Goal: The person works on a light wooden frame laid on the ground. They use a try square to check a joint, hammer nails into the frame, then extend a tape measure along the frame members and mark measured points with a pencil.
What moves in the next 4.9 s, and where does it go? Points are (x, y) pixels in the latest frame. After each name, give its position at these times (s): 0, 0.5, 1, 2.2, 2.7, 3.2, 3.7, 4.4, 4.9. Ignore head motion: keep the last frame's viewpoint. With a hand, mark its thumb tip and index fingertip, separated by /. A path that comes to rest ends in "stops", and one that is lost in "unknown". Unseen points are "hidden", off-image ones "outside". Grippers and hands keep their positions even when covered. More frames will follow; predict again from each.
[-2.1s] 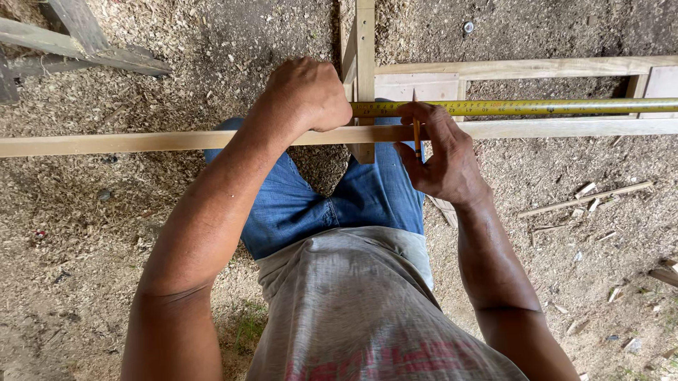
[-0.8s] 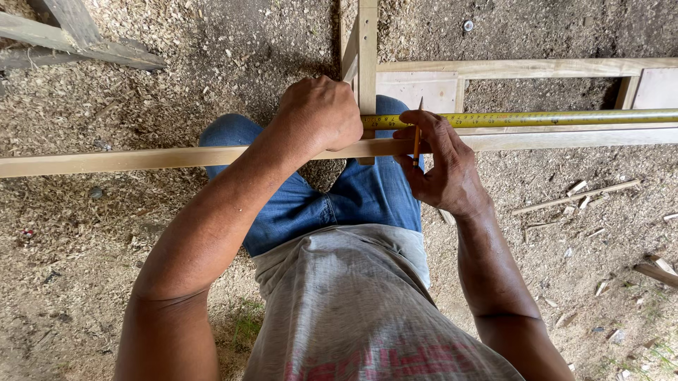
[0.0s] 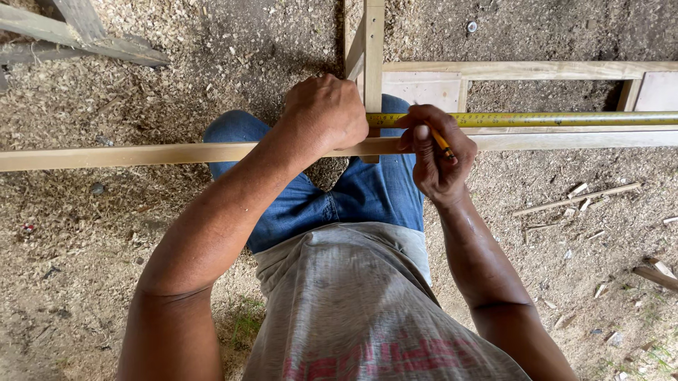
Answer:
orange pencil: (440, 141) (433, 134) (427, 129) (443, 127) (433, 104) (429, 105) (402, 108) stops
right hand: (420, 126)/(412, 110) (420, 118)/(414, 105) (418, 111)/(415, 96) (425, 112)/(415, 94) (413, 105)/(412, 107) (402, 105)/(407, 106) (382, 113)/(387, 117) (381, 117)/(386, 120) (384, 116)/(390, 123)

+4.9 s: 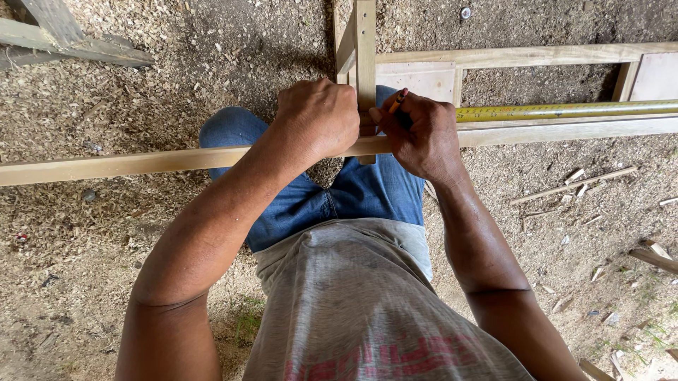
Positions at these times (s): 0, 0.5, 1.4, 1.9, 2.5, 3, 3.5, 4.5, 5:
tape measure with yellow blade: (363, 117) (364, 120) (363, 118) (366, 117) (407, 63) (376, 58) (356, 65) (308, 83) (304, 73)
orange pencil: (395, 105) (397, 109) (396, 106) (413, 102) (449, 95) (444, 93) (448, 64) (359, 70) (317, 6)
left hand: (342, 115)/(333, 116) (342, 120)/(333, 119) (341, 117)/(331, 118) (340, 117)/(331, 117) (387, 61)/(372, 53) (360, 58)/(346, 47) (352, 51)/(320, 23) (319, 65)/(303, 63) (276, 22)/(290, 42)
right hand: (376, 110)/(383, 116) (376, 117)/(381, 120) (377, 115)/(381, 118) (394, 99)/(396, 106) (434, 91)/(430, 95) (424, 92)/(423, 98) (426, 66)/(427, 73) (364, 80)/(357, 46) (339, 37)/outside

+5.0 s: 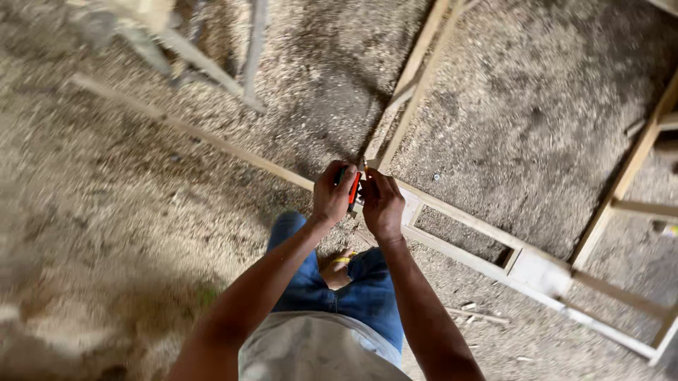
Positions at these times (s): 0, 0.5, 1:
tape measure with yellow blade: (351, 184) (240, 159) outside
orange pencil: (366, 171) (246, 123) outside
left hand: (351, 168)/(351, 172) (217, 137)/(229, 131) outside
right hand: (367, 182)/(369, 170) (252, 137)/(250, 122) outside

